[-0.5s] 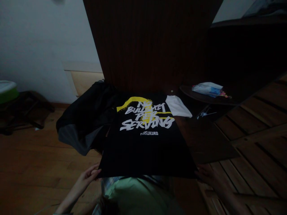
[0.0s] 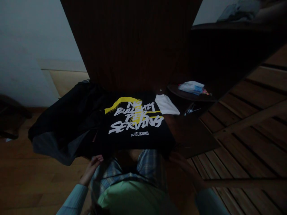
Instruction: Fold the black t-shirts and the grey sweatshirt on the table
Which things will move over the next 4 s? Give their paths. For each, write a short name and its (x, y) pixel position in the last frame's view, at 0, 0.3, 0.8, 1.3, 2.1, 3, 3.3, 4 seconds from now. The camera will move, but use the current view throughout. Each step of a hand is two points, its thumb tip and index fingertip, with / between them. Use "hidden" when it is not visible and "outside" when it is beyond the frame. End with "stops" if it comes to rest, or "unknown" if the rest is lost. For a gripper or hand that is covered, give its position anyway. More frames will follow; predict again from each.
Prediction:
black t-shirt with white and yellow print: (136, 125) (136, 125) (136, 126) (137, 126) (136, 126) (135, 126) (135, 126) (141, 129)
left hand: (103, 159)/(102, 158) (101, 151)/(99, 150) (98, 145)/(97, 145) (94, 142)/(93, 143) (95, 138)/(94, 139) (90, 140)/(90, 142) (94, 140)/(92, 143) (103, 146)/(99, 154)
right hand: (170, 157)/(169, 154) (170, 147)/(171, 147) (174, 144)/(174, 143) (178, 140)/(176, 140) (176, 135)/(175, 137) (176, 136)/(177, 137) (174, 138)/(175, 138) (182, 138)/(182, 138)

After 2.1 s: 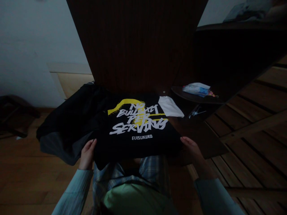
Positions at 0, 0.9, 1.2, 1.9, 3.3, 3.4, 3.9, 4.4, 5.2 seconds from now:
black t-shirt with white and yellow print: (139, 128) (138, 128) (138, 128) (145, 131) (144, 130) stops
left hand: (98, 140)/(97, 141) (94, 141)/(93, 143) (97, 142)/(96, 144) (106, 148)/(102, 155) (112, 102)/(110, 102) (108, 98)/(106, 99) (103, 103)/(101, 104) stops
right hand: (180, 138)/(179, 140) (180, 139)/(182, 140) (178, 141)/(179, 142) (187, 142)/(187, 142) (159, 92)/(160, 93) (164, 89)/(164, 92) (170, 102)/(172, 101) (159, 100)/(160, 100) (103, 143)/(104, 144)

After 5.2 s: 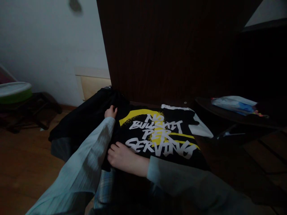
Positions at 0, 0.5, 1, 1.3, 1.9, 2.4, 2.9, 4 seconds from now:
left hand: (117, 108)/(114, 108) (116, 109)/(114, 108) (118, 106)/(116, 108) (117, 100)/(116, 102) (140, 117)/(141, 113) (144, 119)/(143, 113) (145, 119)/(144, 113) (147, 109)/(144, 107)
right hand: (112, 158)/(113, 159) (108, 159)/(110, 160) (107, 157)/(107, 156) (107, 159)/(106, 160) (106, 161)/(106, 157) (156, 120)/(152, 119) (185, 109)/(184, 109) (168, 110)/(166, 110)

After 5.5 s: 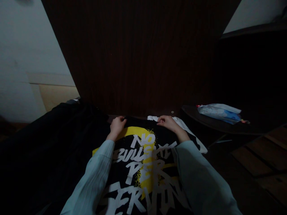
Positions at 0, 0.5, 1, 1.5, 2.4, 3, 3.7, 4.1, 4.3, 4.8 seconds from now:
left hand: (126, 119)/(125, 120) (124, 122)/(123, 125) (122, 117)/(120, 113) (130, 126)/(130, 119) (131, 127)/(129, 120) (131, 127)/(129, 121) (131, 127)/(128, 120) (131, 127)/(128, 121) (132, 128)/(129, 121) (128, 127)/(127, 121)
right hand: (157, 125)/(157, 124) (159, 123)/(159, 124) (160, 116)/(160, 112) (146, 125)/(146, 119) (164, 118)/(163, 118) (159, 122)/(156, 119) (154, 122)/(159, 116) (143, 121)/(146, 114) (139, 128)/(141, 122) (139, 128)/(142, 123)

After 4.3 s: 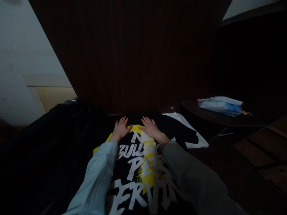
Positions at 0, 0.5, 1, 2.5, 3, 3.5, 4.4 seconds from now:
left hand: (131, 125)/(128, 118) (128, 124)/(126, 118) (92, 126)/(86, 127) (114, 141)/(111, 141) (96, 151)/(100, 147) (92, 153)/(97, 152) (106, 143)/(101, 145)
right hand: (138, 125)/(140, 119) (139, 126)/(142, 120) (140, 126)/(143, 120) (140, 125)/(140, 121) (129, 133)/(133, 133) (128, 137)/(131, 139) (128, 137)/(132, 141)

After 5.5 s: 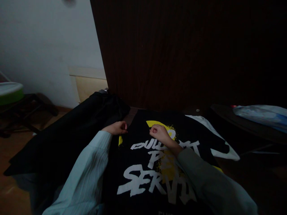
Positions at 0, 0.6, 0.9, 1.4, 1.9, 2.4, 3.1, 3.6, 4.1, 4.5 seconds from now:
black t-shirt with white and yellow print: (157, 171) (157, 171) (157, 172) (156, 172) (159, 171) (158, 172) (159, 171) (158, 172) (163, 172) (163, 172)
left hand: (127, 133)/(126, 130) (126, 136)/(124, 131) (133, 126)/(132, 121) (139, 129)/(138, 122) (142, 114)/(139, 114) (140, 113)/(141, 112) (141, 114)/(145, 112) (146, 116)/(146, 112) stops
right hand: (151, 131)/(154, 134) (151, 131)/(154, 134) (150, 128)/(149, 128) (144, 136)/(141, 126) (144, 135)/(142, 126) (145, 135)/(142, 127) (144, 135)/(142, 126) (145, 135)/(143, 126) (217, 126)/(218, 131) (224, 139)/(226, 146)

